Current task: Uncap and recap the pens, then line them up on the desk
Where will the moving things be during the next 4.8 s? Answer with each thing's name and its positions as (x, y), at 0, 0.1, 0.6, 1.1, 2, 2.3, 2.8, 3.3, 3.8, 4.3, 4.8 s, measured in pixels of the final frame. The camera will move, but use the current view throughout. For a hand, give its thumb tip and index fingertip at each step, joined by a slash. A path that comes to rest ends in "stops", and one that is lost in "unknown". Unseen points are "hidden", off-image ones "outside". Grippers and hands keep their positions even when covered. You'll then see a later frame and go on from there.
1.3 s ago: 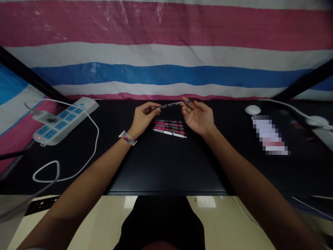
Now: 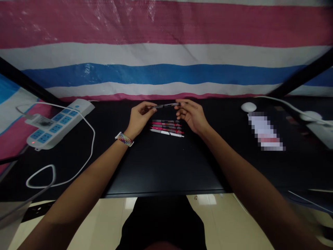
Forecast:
black pen: (165, 106) (165, 107) (166, 117) stops
white pen: (168, 133) (168, 133) (168, 133) (168, 133) (168, 133) (168, 133) (168, 133) (168, 133) (166, 133) (167, 134) (172, 123)
left hand: (157, 109)/(156, 105) (156, 109)/(156, 105) (158, 116)/(160, 117) (158, 117)/(159, 118) (156, 109)/(160, 110) (155, 108)/(159, 112) (156, 109)/(160, 114) (155, 109)/(159, 115) (159, 110)/(165, 113) (160, 111)/(166, 114) (162, 111)/(162, 119)
right hand: (181, 101)/(176, 101) (176, 106)/(174, 105) (176, 118)/(172, 118) (175, 119)/(170, 121) (175, 110)/(171, 110) (174, 110)/(170, 112) (173, 111)/(169, 114) (167, 121)/(165, 124) (160, 132)/(159, 135) (161, 134)/(161, 135) (166, 122)/(161, 122)

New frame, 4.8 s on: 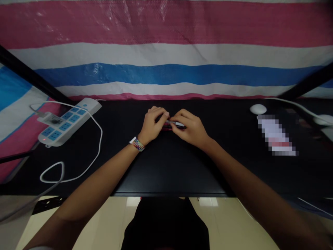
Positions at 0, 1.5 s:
white pen: (177, 124) (171, 110)
left hand: (169, 112)/(168, 120) (164, 110)/(164, 109)
right hand: (173, 124)/(168, 123) (180, 108)/(181, 109)

